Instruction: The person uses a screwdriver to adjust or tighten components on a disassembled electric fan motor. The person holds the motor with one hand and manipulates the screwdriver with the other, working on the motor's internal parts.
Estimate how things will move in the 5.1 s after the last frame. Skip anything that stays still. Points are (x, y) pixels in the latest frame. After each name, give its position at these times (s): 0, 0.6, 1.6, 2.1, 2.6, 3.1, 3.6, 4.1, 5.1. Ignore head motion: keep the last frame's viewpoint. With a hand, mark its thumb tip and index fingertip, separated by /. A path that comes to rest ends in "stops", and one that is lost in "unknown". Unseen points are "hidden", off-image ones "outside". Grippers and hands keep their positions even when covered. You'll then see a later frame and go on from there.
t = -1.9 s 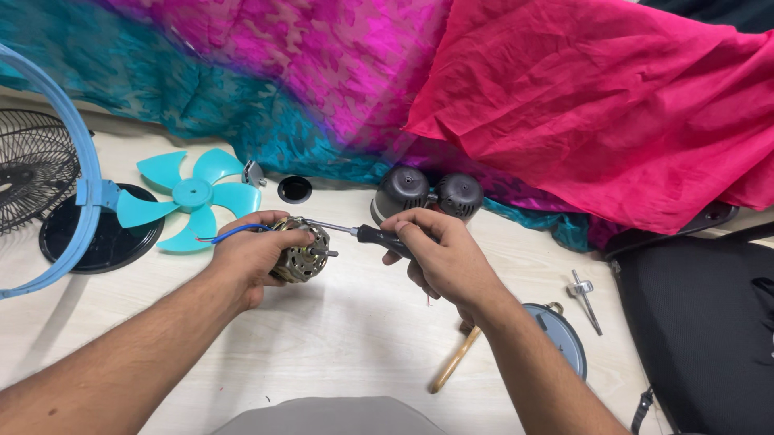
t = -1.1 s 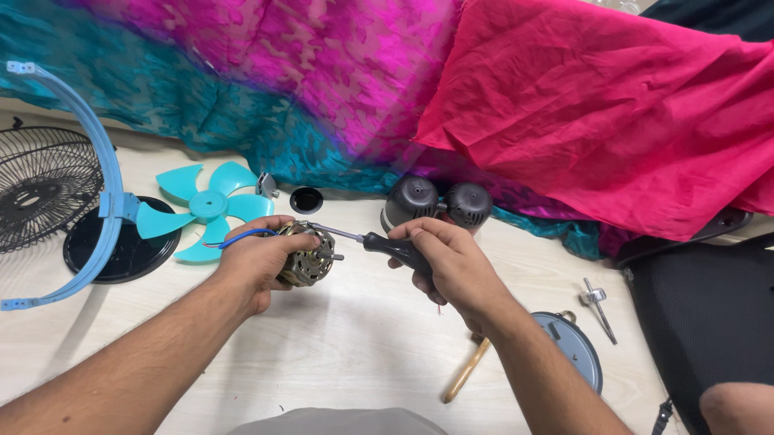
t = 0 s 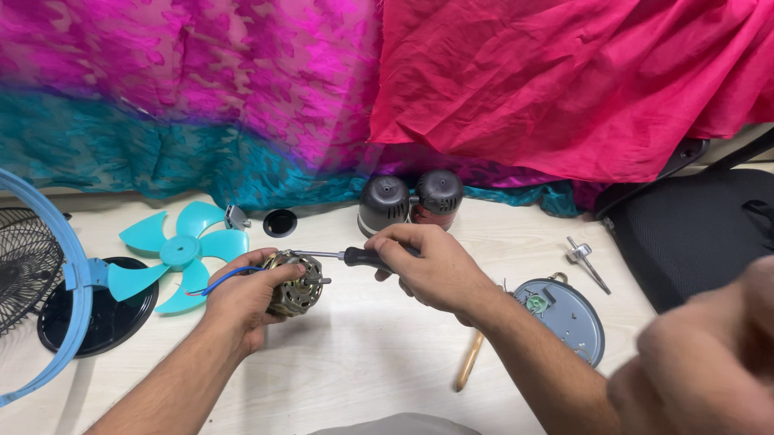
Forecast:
right hand: (378, 248)/(368, 252) (361, 254)/(359, 241) (380, 235)/(372, 248) (375, 236)/(368, 252) (371, 248)/(368, 260) (367, 280)/(368, 263) (374, 259)/(367, 258) (366, 268)/(369, 258) (369, 251)/(370, 241)

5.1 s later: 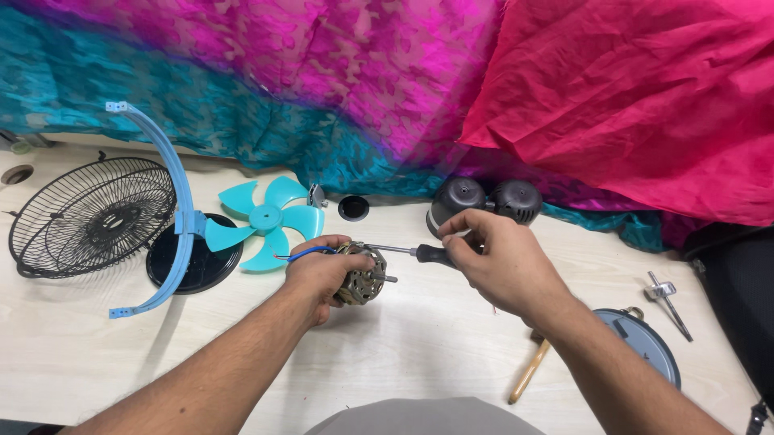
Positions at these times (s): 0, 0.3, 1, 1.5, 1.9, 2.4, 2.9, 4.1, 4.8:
right hand: (446, 245)/(446, 236) (431, 237)/(437, 235) (436, 237)/(435, 243) (433, 242)/(439, 243) (431, 244)/(438, 245) (433, 247)/(426, 227) (445, 228)/(438, 241) (440, 258)/(431, 247) (442, 237)/(439, 245)

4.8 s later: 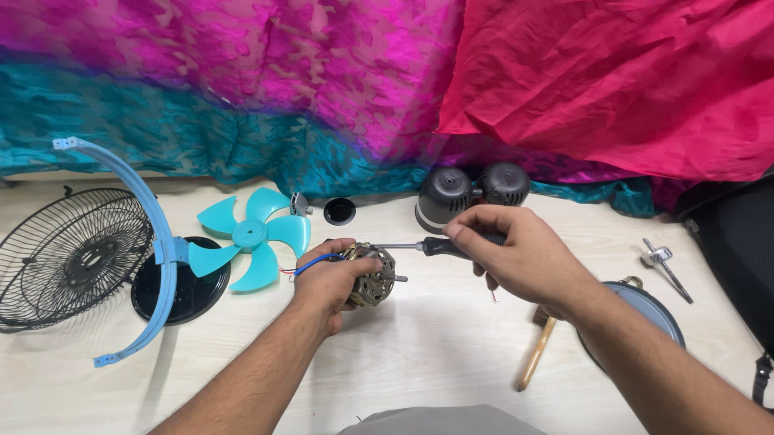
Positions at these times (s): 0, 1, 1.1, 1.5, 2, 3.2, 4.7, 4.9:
black-handled screwdriver: (433, 247) (441, 263) (439, 267) (436, 267) (432, 259) (437, 266) (440, 255) (440, 255)
left hand: (379, 267)/(356, 246) (381, 279)/(356, 256) (380, 281)/(355, 258) (377, 285)/(351, 263) (380, 284)/(356, 263) (379, 281)/(356, 263) (379, 278)/(355, 256) (379, 277)/(354, 255)
right hand: (451, 235)/(448, 242) (453, 266)/(448, 253) (461, 261)/(460, 272) (450, 249)/(450, 261) (447, 257)/(446, 253) (457, 249)/(449, 261) (461, 258)/(457, 252) (461, 259)/(457, 253)

